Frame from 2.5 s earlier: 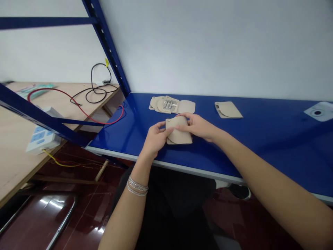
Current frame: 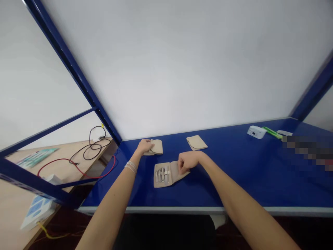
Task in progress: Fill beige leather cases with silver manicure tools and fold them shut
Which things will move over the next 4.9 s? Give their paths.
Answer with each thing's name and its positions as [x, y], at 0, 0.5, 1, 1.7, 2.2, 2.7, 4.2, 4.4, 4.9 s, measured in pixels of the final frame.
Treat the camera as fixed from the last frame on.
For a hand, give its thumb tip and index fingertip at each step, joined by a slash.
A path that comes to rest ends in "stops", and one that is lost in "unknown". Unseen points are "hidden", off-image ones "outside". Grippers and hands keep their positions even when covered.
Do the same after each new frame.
slim silver nail file: [168, 173] [168, 173] [167, 175] [168, 176] [168, 174] [170, 171] [165, 170] [166, 170] [177, 149]
left hand: [155, 146]/[153, 143] [153, 146]/[151, 144] [157, 160]/[156, 157] [164, 178]/[157, 165] [165, 178]/[154, 163] [171, 173]/[168, 171] [167, 173]/[164, 169] stops
right hand: [183, 175]/[183, 176] [183, 175]/[183, 175] [180, 176]/[181, 175] [165, 163]/[163, 164] [166, 161]/[164, 163] [164, 161]/[163, 161] [167, 166]/[168, 170] [168, 167]/[171, 171] [174, 144]/[176, 146]

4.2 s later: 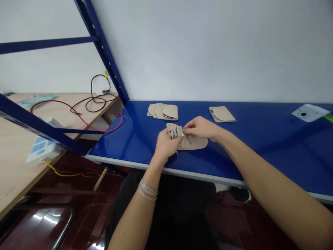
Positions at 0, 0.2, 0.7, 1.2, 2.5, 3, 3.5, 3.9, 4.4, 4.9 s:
beige leather case: [187, 139] [187, 140] [189, 139] [179, 134] [182, 137] [182, 137] [183, 138] stops
slim silver nail file: [182, 135] [183, 135] [201, 114] [183, 124] [181, 120] [180, 121] [179, 125] [178, 133] [178, 135] [181, 135]
large silver nail clipper: [178, 133] [179, 133] [179, 134] [171, 131] [173, 131] [173, 131] [174, 131] [173, 132] [173, 132] [176, 133]
silver nail clipper: [174, 134] [175, 134] [175, 134] [167, 131] [169, 132] [169, 132] [170, 132] [169, 132] [169, 133] [172, 134]
small silver nail clipper: [171, 135] [172, 135] [171, 135] [164, 132] [166, 133] [166, 133] [166, 133] [166, 133] [166, 133] [168, 135]
left hand: [183, 138]/[180, 134] [184, 139]/[182, 134] [185, 139]/[181, 136] [177, 134]/[173, 132] [179, 135]/[176, 132] [180, 134]/[176, 131] [181, 135]/[177, 131] [180, 134]/[176, 132] [180, 134]/[176, 132] [183, 137]/[179, 134]
right hand: [184, 132]/[183, 136] [184, 133]/[188, 138] [197, 109]/[199, 112] [182, 124]/[182, 120] [179, 125]/[180, 111] [178, 125]/[180, 114] [178, 127]/[178, 118] [177, 131]/[177, 127] [177, 131]/[177, 130] [178, 124]/[179, 123]

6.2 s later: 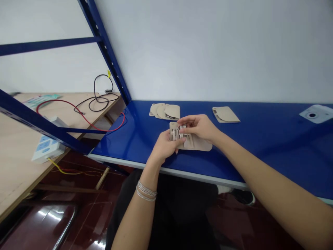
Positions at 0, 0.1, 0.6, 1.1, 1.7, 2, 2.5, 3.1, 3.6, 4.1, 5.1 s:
large silver nail clipper: [182, 133] [182, 133] [181, 132] [183, 128] [183, 128] [185, 125] [191, 122] [194, 124] hidden hidden hidden
silver nail clipper: [177, 134] [177, 134] [177, 136] [177, 136] [177, 136] [177, 136] [178, 136] [179, 136] [178, 134] [179, 134] [183, 130]
right hand: [179, 132]/[177, 124] [179, 132]/[177, 124] [179, 128]/[178, 121] [182, 124]/[182, 117] [181, 124]/[182, 118] [183, 120]/[185, 115] [188, 117]/[193, 113] [192, 120]/[192, 116] [183, 123]/[184, 121] [179, 135]/[177, 130] [184, 123]/[183, 119]

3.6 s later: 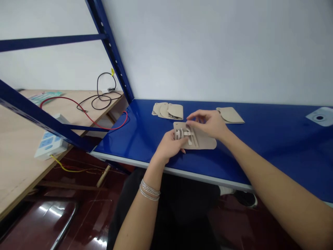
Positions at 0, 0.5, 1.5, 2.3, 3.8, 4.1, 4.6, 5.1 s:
beige leather case: [195, 138] [196, 140] [199, 140] [201, 144] [201, 142] [201, 142] [201, 142] [192, 133]
silver nail clipper: [182, 134] [182, 133] [186, 129] [195, 122] stops
small silver nail clipper: [177, 134] [178, 135] [181, 133] [181, 136] [190, 117] [194, 120] [192, 121] hidden
left hand: [190, 139]/[188, 136] [192, 139]/[190, 136] [193, 141]/[192, 137] [194, 141]/[191, 140] [193, 140]/[190, 138] [193, 140]/[192, 138] [193, 140]/[191, 138] [188, 133]/[185, 130]
right hand: [187, 122]/[188, 120] [183, 135]/[181, 129] [188, 123]/[187, 119] [194, 116]/[196, 114] [188, 118]/[189, 112] [192, 116]/[196, 110] [190, 119]/[192, 115] [188, 120]/[187, 119]

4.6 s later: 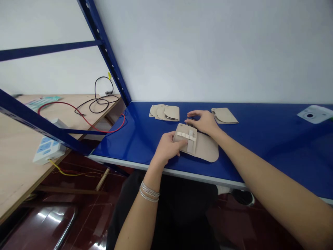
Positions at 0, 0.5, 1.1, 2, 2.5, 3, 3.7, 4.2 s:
beige leather case: [196, 142] [187, 134] [190, 136] [191, 145] [183, 130] [179, 139] [180, 142] [180, 142]
slim silver nail file: [190, 141] [184, 136] [186, 136] [202, 126] [198, 124] stops
left hand: [188, 141]/[187, 139] [183, 134]/[181, 131] [185, 136]/[183, 133] [183, 144]/[182, 141] [178, 134]/[175, 128] [166, 139]/[160, 129] [162, 141]/[170, 139] [166, 141]/[172, 138]
right hand: [185, 120]/[188, 116] [183, 122]/[183, 121] [182, 126]/[181, 126] [201, 118]/[201, 119] [194, 111]/[192, 115] [184, 133]/[186, 132] [185, 140]/[184, 132] [185, 140]/[183, 133]

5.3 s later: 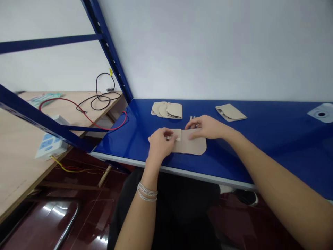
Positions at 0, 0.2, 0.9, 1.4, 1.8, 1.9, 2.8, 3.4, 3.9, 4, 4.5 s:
right hand: [188, 138]/[186, 131] [188, 138]/[187, 132] [189, 138]/[187, 132] [184, 139]/[177, 140] stops

